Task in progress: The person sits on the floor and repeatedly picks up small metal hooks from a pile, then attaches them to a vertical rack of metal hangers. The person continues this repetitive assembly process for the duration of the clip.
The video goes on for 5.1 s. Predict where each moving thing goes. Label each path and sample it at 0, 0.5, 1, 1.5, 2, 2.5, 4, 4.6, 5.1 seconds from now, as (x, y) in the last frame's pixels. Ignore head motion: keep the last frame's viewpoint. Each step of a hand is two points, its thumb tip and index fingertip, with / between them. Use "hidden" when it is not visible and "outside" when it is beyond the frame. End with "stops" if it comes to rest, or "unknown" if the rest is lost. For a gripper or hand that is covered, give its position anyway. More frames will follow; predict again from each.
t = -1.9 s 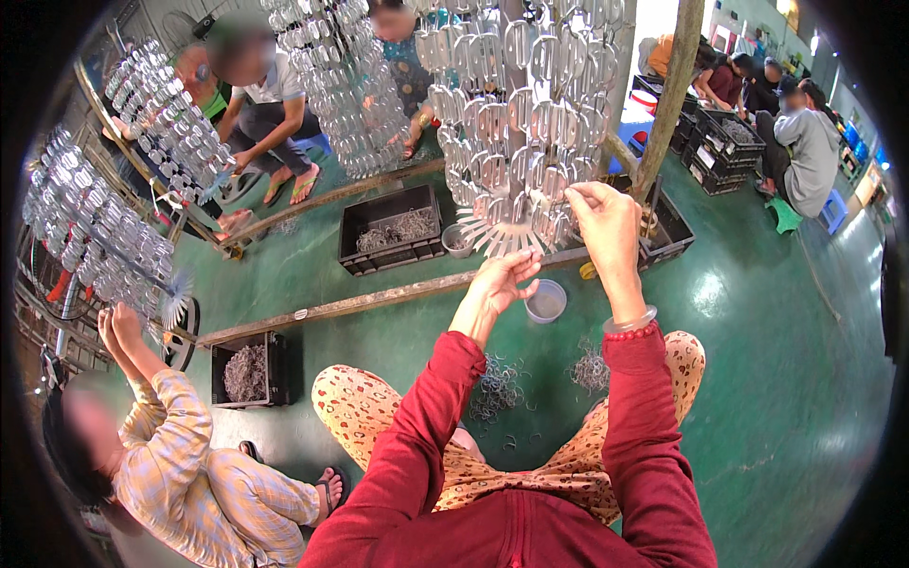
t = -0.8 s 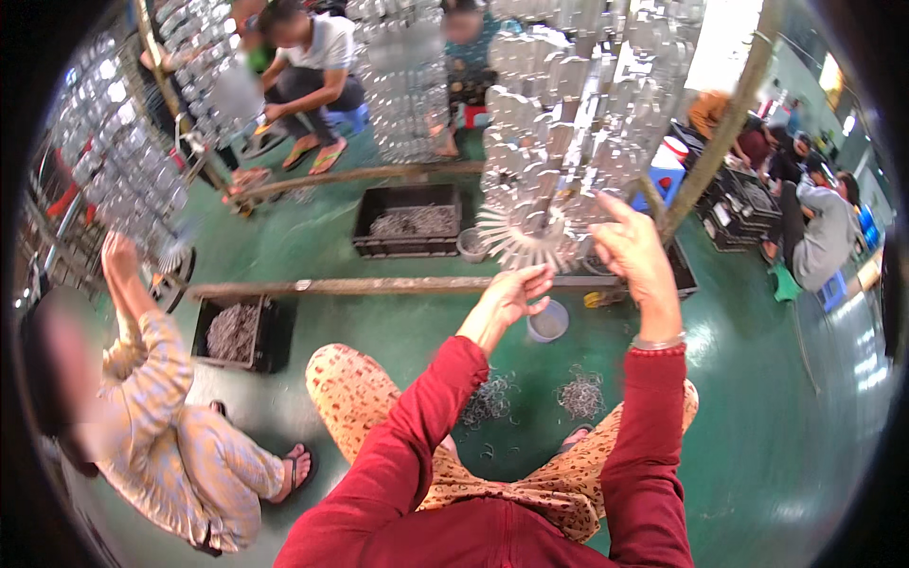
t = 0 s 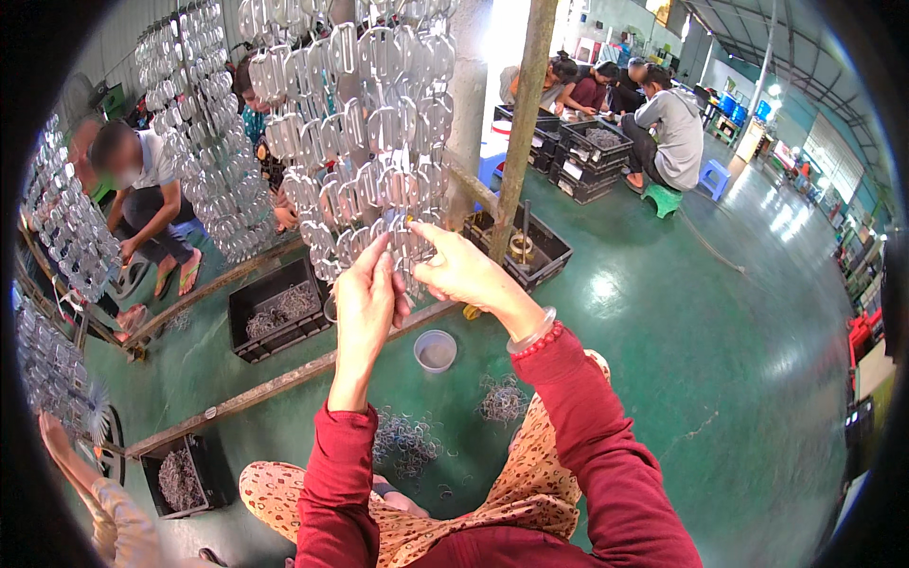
hanging rack of metal buckles: (362, 142) (363, 141) (357, 127) (365, 131) (358, 132) (361, 153) (372, 193) (344, 150) (370, 111)
left hand: (386, 258)/(389, 237) (393, 247)/(392, 217) (389, 230)/(393, 223) (385, 229)/(383, 217) (382, 214)/(390, 214) (351, 218)/(362, 218) (372, 235)/(356, 215) (365, 275)/(342, 254) (376, 288)/(348, 246)
right hand: (419, 272)/(415, 227) (434, 278)/(420, 230) (429, 279)/(413, 230) (432, 279)/(419, 229) (426, 278)/(409, 225) (430, 281)/(411, 229) (481, 289)/(468, 245) (382, 310)/(382, 303) (376, 312)/(368, 303)

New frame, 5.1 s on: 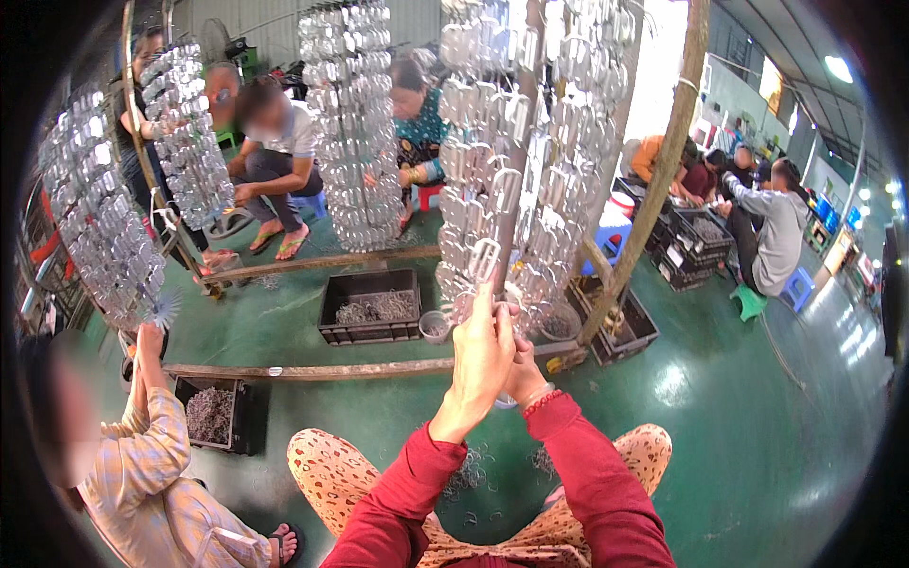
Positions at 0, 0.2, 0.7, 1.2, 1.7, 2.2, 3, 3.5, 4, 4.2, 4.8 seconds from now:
hanging rack of metal buckles: (528, 163) (520, 144) (513, 188) (507, 242) (499, 284) (511, 339) (506, 203) (491, 240) (493, 197) stops
silver metal slide buckle: hidden hidden hidden hidden (502, 434) (591, 442) (562, 430) (560, 435) (504, 441) (501, 431) (509, 464)
silver metal slide buckle: hidden hidden hidden hidden hidden hidden hidden hidden (491, 380) (503, 400) (486, 447)
left hand: (502, 313)/(490, 271) (494, 313)/(491, 282) (452, 366)/(453, 346) (415, 383)/(418, 366) (465, 353)/(470, 332) (479, 343)/(501, 309) (476, 354)/(481, 332) (467, 352)/(475, 336) (476, 389)/(477, 377) (492, 424)/(493, 414) (478, 437)/(483, 428)
right hand: (484, 336)/(478, 327) (479, 343)/(478, 327) (482, 346)/(485, 325) (484, 350)/(478, 331) (505, 433)/(500, 428) (590, 423)/(585, 421) (565, 413)/(565, 410) (560, 415)/(560, 411) (517, 412)/(493, 416) (513, 404)/(492, 407) (502, 448)/(491, 446)

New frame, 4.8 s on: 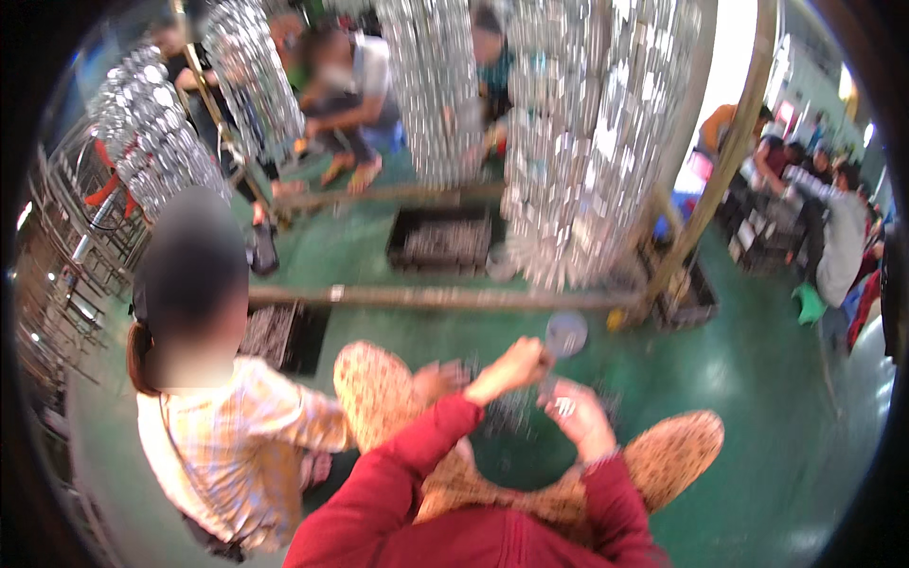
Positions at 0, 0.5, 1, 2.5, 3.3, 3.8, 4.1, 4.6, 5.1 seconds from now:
silver metal slide buckle: (564, 406) (567, 413) (548, 414) (558, 401) (577, 377) (563, 362) stops
silver metal slide buckle: (547, 383) hidden hidden hidden (560, 387) (560, 388) (560, 388) (563, 401) (576, 371)
small metal hook: hidden hidden hidden (551, 389) (571, 362) (566, 347) hidden hidden hidden
left hand: (541, 372)/(547, 364) (516, 400)/(516, 398) (532, 364)/(532, 360) (548, 387)/(551, 385) (568, 363)/(566, 364) (565, 348)/(567, 349) (562, 346)/(562, 348) (557, 352)/(558, 355) (563, 351)/(564, 356)
right hand: (562, 389)/(551, 384) (574, 407)/(569, 412) (556, 407)/(550, 412) (563, 388)/(557, 391) (575, 373)/(569, 371) (567, 364)/(566, 352) (558, 390)/(567, 383) (568, 395)/(572, 389) (585, 370)/(582, 362)

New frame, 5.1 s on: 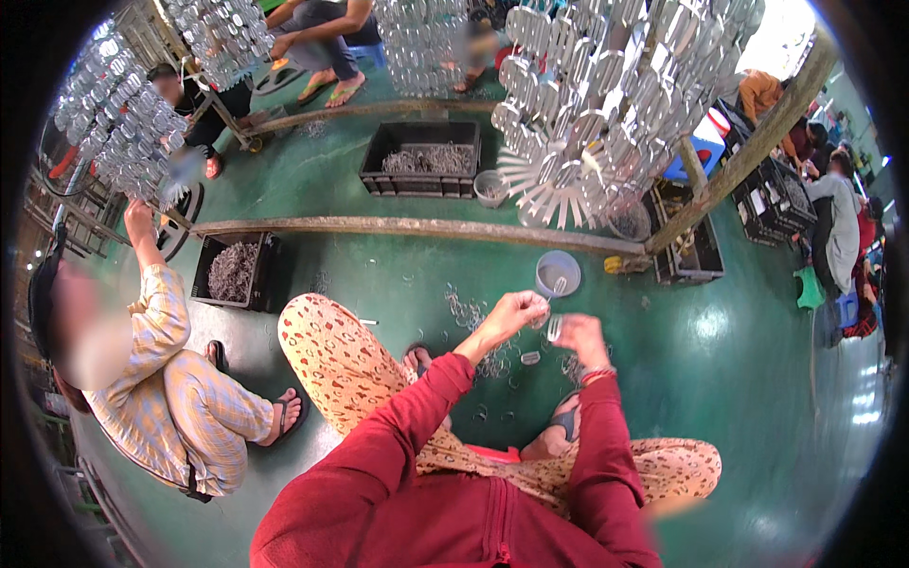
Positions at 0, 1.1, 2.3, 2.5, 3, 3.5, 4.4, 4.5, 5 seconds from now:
silver metal slide buckle: (538, 317) (606, 301) (554, 309) (531, 288) hidden hidden hidden (544, 302) (519, 335)
silver metal slide buckle: (554, 328) (624, 287) (559, 301) hidden hidden hidden (524, 293) (527, 298) (536, 316)
left hand: (544, 306)/(543, 312) (536, 332)/(540, 328) (557, 293)/(558, 291) (538, 279)/(538, 278) (548, 301)/(545, 298) (547, 302)/(547, 299) (551, 305)/(548, 297) (532, 298)/(526, 288) (456, 312)/(454, 312)
right hand: (564, 327)/(561, 318) (626, 295)/(631, 288) (570, 302)/(574, 286) (576, 271)/(573, 266) (569, 293)/(574, 287) (575, 278)/(575, 274) (574, 289)/(575, 280) (569, 289)/(569, 280) (562, 297)/(562, 287)

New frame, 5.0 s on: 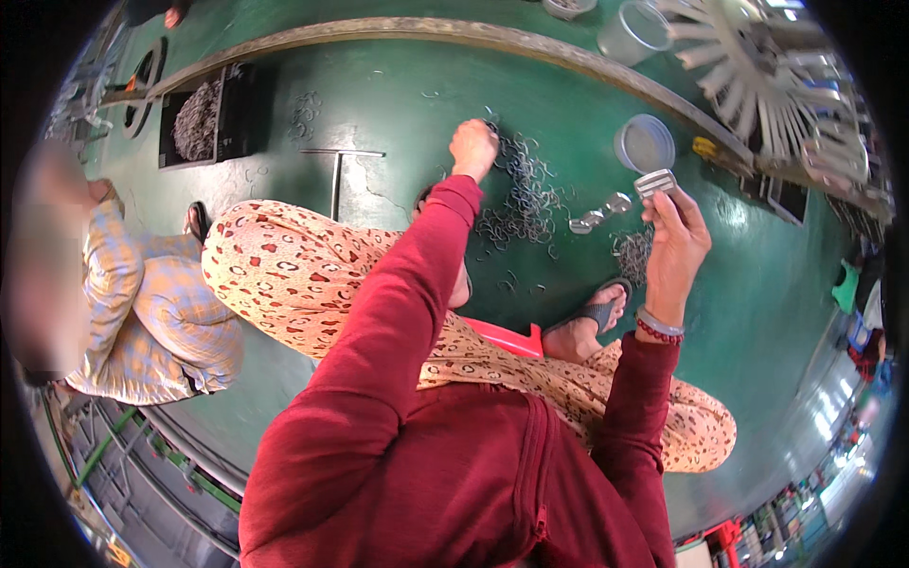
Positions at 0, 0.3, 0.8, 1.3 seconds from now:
silver metal slide buckle: (585, 223) (593, 218) (605, 211) hidden
silver metal slide buckle: (655, 183) (657, 175) (641, 188) (686, 193)
small metal hook: hidden hidden (621, 125) (679, 178)
left hand: (490, 134)/(486, 133) (477, 118)/(470, 111) (612, 129)/(612, 129) (669, 190)/(669, 174)
right hand: (662, 196)/(666, 181) (667, 188)/(668, 172) (647, 195)/(652, 179) (674, 200)/(683, 185)

